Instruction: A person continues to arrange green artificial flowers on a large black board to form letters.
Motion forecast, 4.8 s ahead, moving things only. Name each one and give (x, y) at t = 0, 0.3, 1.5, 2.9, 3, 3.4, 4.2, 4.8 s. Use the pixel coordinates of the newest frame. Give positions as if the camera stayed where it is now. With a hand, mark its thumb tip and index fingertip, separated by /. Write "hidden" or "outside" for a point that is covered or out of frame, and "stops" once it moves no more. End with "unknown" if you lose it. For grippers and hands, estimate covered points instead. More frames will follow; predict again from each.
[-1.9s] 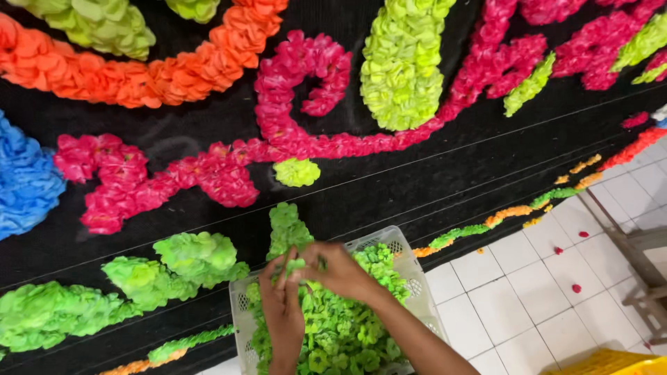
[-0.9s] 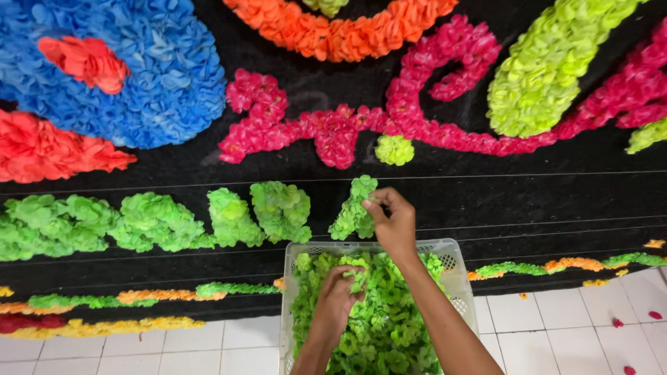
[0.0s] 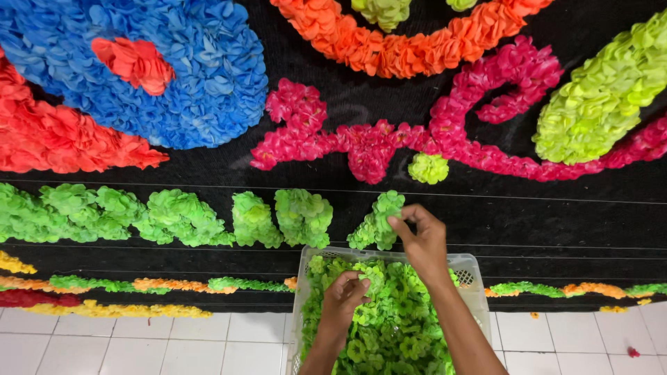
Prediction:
white plastic basket of green flowers: (388, 325) (388, 325) (409, 330) (432, 327) stops
left hand: (369, 287)/(369, 285) (361, 284)/(360, 282) (326, 368)/(311, 345) (423, 343)/(414, 315) (439, 371)/(428, 331) (398, 343)/(398, 308) (402, 314)/(381, 292) (436, 326)/(430, 307)
right hand: (395, 224)/(402, 231) (394, 218)/(402, 227) (416, 246)/(415, 245) (439, 355)/(439, 331) (456, 350)/(459, 326) (452, 324)/(453, 305) (449, 343)/(443, 349) (431, 282)/(430, 274)

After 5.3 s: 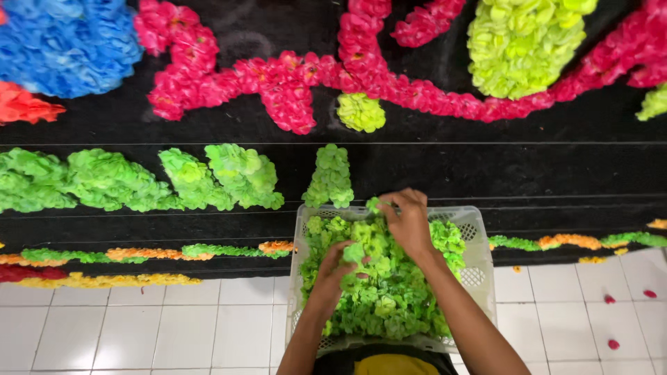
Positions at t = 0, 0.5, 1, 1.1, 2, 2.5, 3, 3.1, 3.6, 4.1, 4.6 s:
green artificial flower: (354, 253) (349, 246) (360, 246) (362, 246) (361, 229) (375, 195) (375, 191) (378, 191) (378, 191) hidden hidden
green artificial flower: hidden hidden hidden hidden hidden (363, 238) (352, 228) (354, 226) (372, 220) (377, 195) (379, 192)
left hand: (358, 269)/(358, 250) (353, 247)/(351, 243) (360, 249)/(357, 245) (361, 250)/(358, 244) (358, 234)/(356, 232) (359, 246)/(365, 227) (352, 223)/(354, 208) (349, 222)/(351, 209) (372, 225)/(373, 214) (350, 219)/(350, 215) (356, 226)/(362, 220)
right hand: (377, 210)/(376, 202) (379, 214)/(379, 210) (376, 206)/(378, 200) (375, 206)/(378, 198) (371, 212)/(379, 214) (378, 205)/(379, 203) (377, 190)/(384, 196) (371, 214)/(378, 213) (381, 219)/(381, 214) (380, 201)/(382, 197) (370, 236)/(369, 222)

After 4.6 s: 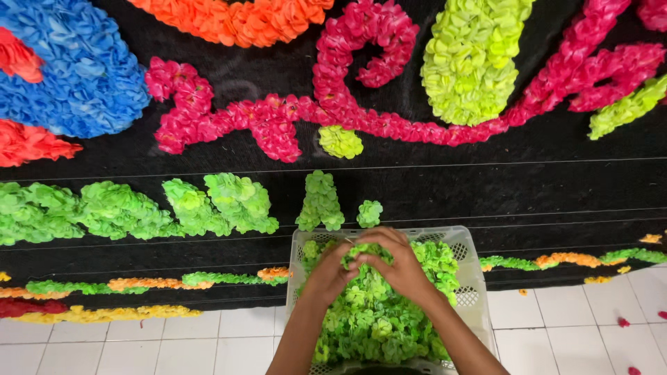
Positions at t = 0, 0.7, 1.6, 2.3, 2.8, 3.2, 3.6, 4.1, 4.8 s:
green artificial flower: (361, 252) (368, 213) hidden hidden hidden hidden hidden hidden hidden
green artificial flower: hidden (355, 237) (370, 212) (375, 202) (375, 202) (375, 202) (375, 202) hidden hidden
green artificial flower: hidden hidden hidden hidden hidden (392, 269) (390, 255) (374, 202) (373, 197)
pale green artificial flower: hidden hidden hidden hidden hidden hidden (384, 268) (383, 264) (368, 239)
pale green artificial flower: hidden hidden hidden hidden hidden (367, 272) (361, 265) (356, 259) (340, 240)
left hand: (350, 249)/(357, 243) (353, 248)/(346, 240) (384, 310)/(388, 293) (383, 305)/(367, 305) (381, 301)/(387, 293) (386, 273)/(385, 266) (383, 265)/(379, 256) (379, 261)/(374, 248) (362, 237)/(357, 231)
right hand: (362, 258)/(361, 244) (374, 218)/(376, 215) (377, 215)/(379, 211) (410, 263)/(407, 261) (408, 272)/(406, 266) (389, 274)/(388, 265) (386, 260)/(386, 253) (381, 209)/(378, 205) (370, 244)/(372, 239)

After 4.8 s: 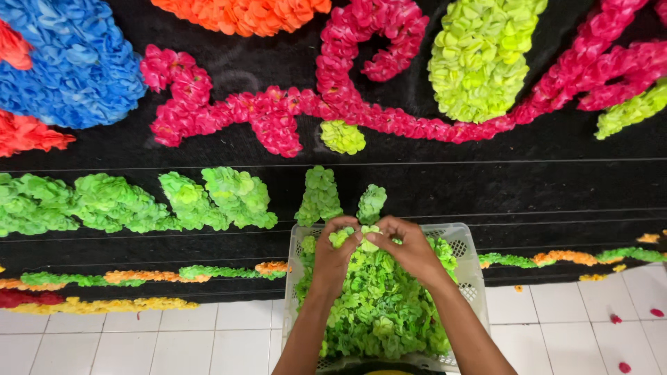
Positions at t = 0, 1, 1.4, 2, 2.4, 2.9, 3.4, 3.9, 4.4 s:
pale green artificial flower: (369, 236) (371, 196) (375, 188) hidden hidden hidden hidden hidden hidden
pale green artificial flower: (340, 237) (363, 242) (369, 242) (374, 189) (377, 182) hidden hidden hidden hidden
green artificial flower: hidden hidden (349, 252) (354, 235) (358, 229) (374, 188) (378, 180) stops
pale green artificial flower: hidden hidden hidden (337, 242) (339, 236) (355, 256) (354, 259) (353, 261) (360, 271)
left hand: (363, 235)/(358, 228) (361, 247)/(359, 237) (367, 254)/(363, 248) (355, 244)/(351, 232) (358, 240)/(350, 230) (355, 247)/(368, 251) (392, 297)/(390, 309) (355, 269)/(365, 254) (361, 269)/(373, 272)
right hand: (371, 242)/(373, 237) (374, 195)/(379, 193) (380, 194)/(385, 203) (382, 199)/(382, 202) (381, 193)/(386, 200) (385, 198)/(381, 198) (381, 191)/(391, 203) (394, 267)/(390, 270) (389, 254)/(367, 247)

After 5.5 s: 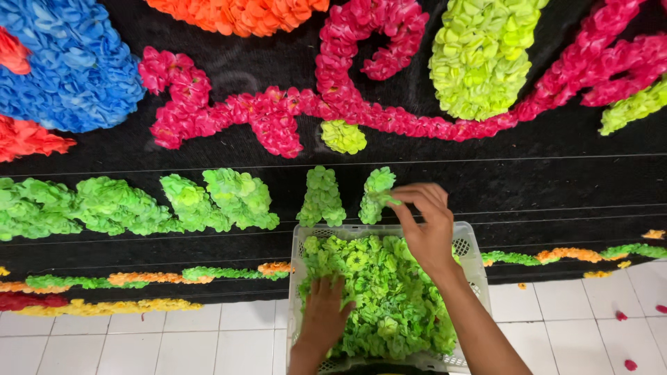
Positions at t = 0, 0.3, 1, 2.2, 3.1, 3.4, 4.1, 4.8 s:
pale green artificial flower: (384, 197) (383, 186) (378, 178) hidden hidden hidden hidden hidden
green artificial flower: hidden hidden hidden hidden hidden hidden (387, 273) (386, 207)
left hand: (355, 305)/(345, 279) (360, 306)/(349, 284) (309, 318)/(300, 308) (314, 315)/(299, 300) (397, 335)/(391, 313) (427, 344)/(430, 324) (378, 272)/(376, 268) (368, 255)/(344, 243)
right hand: (393, 207)/(392, 208) (388, 194)/(390, 192) (399, 206)/(407, 226) (428, 357)/(418, 343) (451, 333)/(432, 314) (449, 334)/(428, 314) (381, 275)/(383, 269) (378, 211)/(382, 206)

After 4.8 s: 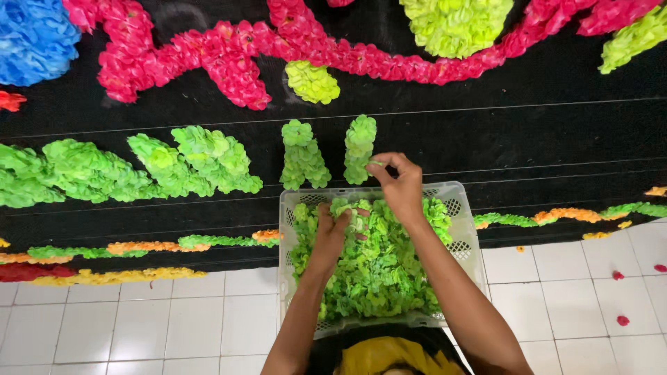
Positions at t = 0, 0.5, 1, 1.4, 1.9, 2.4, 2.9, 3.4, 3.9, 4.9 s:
green artificial flower: hidden (360, 204) (374, 197) (376, 176) (371, 152) hidden hidden hidden hidden hidden
pale green artificial flower: hidden hidden (356, 205) (348, 201) (352, 201) (380, 172) (375, 153) (379, 147) (379, 146) hidden
green artificial flower: hidden hidden hidden hidden hidden (350, 213) (357, 208) (361, 198) (387, 163) (384, 144)
green artificial flower: hidden hidden hidden hidden hidden hidden (350, 224) (351, 216) (349, 219) (368, 199)
left hand: (355, 215)/(333, 205) (366, 210)/(352, 199) (365, 209)/(356, 201) (347, 203)/(348, 198) (350, 206)/(346, 197) (346, 204)/(350, 195) (349, 205)/(352, 200) (350, 196)/(354, 195) (336, 196)/(358, 206) (373, 206)/(362, 194)
right hand: (364, 170)/(368, 163) (363, 190)/(366, 189) (369, 196)/(371, 196) (375, 184)/(376, 176) (369, 153)/(376, 156) (381, 180)/(384, 174) (377, 156)/(380, 152) (377, 157)/(381, 169) (388, 170)/(386, 167) (384, 156)/(388, 162)

